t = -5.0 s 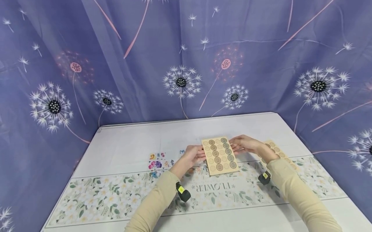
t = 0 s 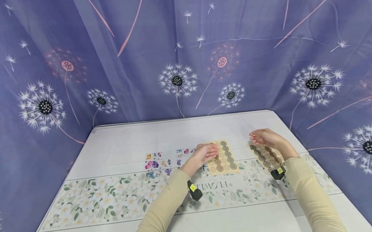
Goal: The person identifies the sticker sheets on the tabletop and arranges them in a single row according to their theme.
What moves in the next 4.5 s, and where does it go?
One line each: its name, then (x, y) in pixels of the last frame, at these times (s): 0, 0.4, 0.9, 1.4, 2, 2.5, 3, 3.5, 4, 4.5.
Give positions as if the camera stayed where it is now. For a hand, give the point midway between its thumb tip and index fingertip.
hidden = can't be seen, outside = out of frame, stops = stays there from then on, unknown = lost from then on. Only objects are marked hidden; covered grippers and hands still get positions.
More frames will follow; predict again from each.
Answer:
left hand: (218, 147) (222, 148) (226, 148) (230, 149) (235, 151) (238, 152) (241, 154) (242, 154) (245, 154) (249, 156)
right hand: (253, 134) (255, 134) (258, 134) (260, 135) (263, 136) (265, 136) (268, 137) (270, 137) (273, 138) (272, 141)

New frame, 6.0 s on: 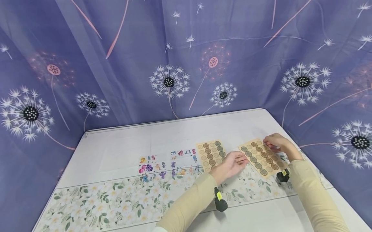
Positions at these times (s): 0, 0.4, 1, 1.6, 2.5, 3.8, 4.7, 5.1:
tan sheet of round stickers: (260, 157) (258, 157) (259, 155) (256, 153) (255, 150) (249, 151) (245, 150) (243, 150)
left hand: (247, 155) (246, 153) (246, 152) (242, 150) (241, 148) (236, 150) (230, 147) (228, 147)
right hand: (266, 143) (264, 143) (263, 140) (260, 138) (258, 135) (255, 137) (253, 136) (252, 136)

